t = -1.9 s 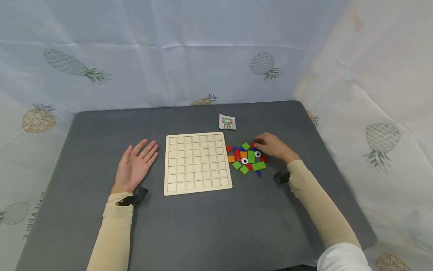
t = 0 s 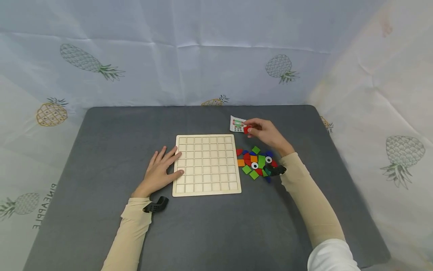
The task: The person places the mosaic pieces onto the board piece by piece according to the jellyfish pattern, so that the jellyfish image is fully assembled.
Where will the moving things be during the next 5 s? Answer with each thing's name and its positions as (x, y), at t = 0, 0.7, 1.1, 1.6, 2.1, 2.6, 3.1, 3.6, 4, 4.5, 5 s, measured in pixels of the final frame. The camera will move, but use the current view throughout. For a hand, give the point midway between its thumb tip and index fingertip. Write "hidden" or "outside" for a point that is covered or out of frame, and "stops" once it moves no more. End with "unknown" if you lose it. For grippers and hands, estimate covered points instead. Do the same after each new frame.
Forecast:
red quarter-circle mosaic piece: (247, 129) (234, 129) (226, 133) (224, 139) (222, 147) stops
right hand: (246, 127) (235, 125) (227, 129) (222, 136) (219, 143) (218, 144) (218, 145) (220, 145) (234, 136) (253, 140) (257, 148)

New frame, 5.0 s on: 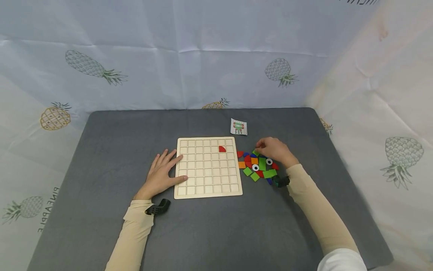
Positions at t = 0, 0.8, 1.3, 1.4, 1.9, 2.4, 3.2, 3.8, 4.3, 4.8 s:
green square mosaic piece: (256, 152) (253, 151) (242, 138) (240, 137) (225, 137) (216, 144) (214, 149) stops
right hand: (257, 150) (255, 150) (244, 136) (242, 135) (226, 135) (215, 141) (213, 147) (213, 146) (228, 141) (249, 145)

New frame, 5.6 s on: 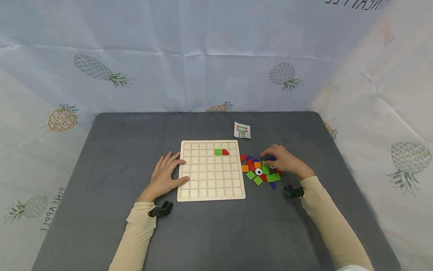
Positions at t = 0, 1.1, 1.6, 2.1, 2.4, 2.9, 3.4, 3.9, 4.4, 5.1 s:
green square mosaic piece: (265, 165) (266, 162) (260, 152) (251, 139) (242, 136) (230, 132) (220, 131) (212, 143) (210, 151) (210, 153)
right hand: (264, 162) (265, 162) (258, 151) (251, 137) (244, 135) (233, 131) (222, 130) (213, 143) (209, 149) (209, 151)

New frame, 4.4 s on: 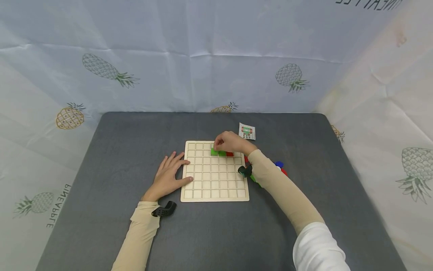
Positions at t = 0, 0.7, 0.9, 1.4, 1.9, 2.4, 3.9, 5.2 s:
green square mosaic piece: (270, 172) (270, 172) (270, 172) (270, 172) (270, 172) (270, 172) (271, 172) (250, 143)
right hand: (213, 150) (214, 152) (213, 152) (222, 146) (239, 145) (258, 154) (271, 173) (252, 142)

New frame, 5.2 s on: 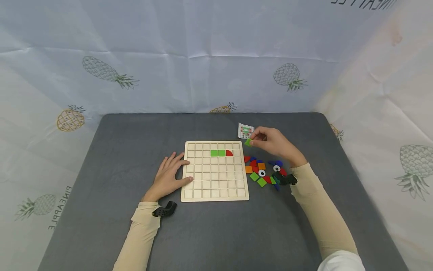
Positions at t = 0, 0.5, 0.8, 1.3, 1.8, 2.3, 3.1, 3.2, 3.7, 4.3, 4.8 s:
green square mosaic piece: (249, 142) (228, 132) (219, 131) (208, 138) (206, 146) (206, 151) stops
right hand: (251, 142) (230, 132) (221, 129) (208, 136) (205, 145) (205, 150) (205, 152) (205, 153) (207, 150) (221, 150) (247, 144)

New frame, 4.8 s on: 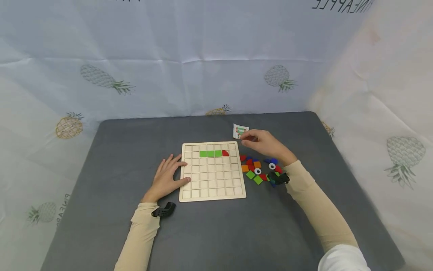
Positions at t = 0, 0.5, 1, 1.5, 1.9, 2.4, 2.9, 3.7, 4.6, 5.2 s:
red quarter-circle mosaic piece: (278, 169) (278, 169) (278, 169) (278, 169) (278, 169) (278, 169) (278, 169) (278, 168) (263, 155) (236, 139)
right hand: (241, 142) (259, 142) (271, 146) (272, 155) (272, 159) (274, 161) (274, 162) (279, 172) (265, 154) (240, 140)

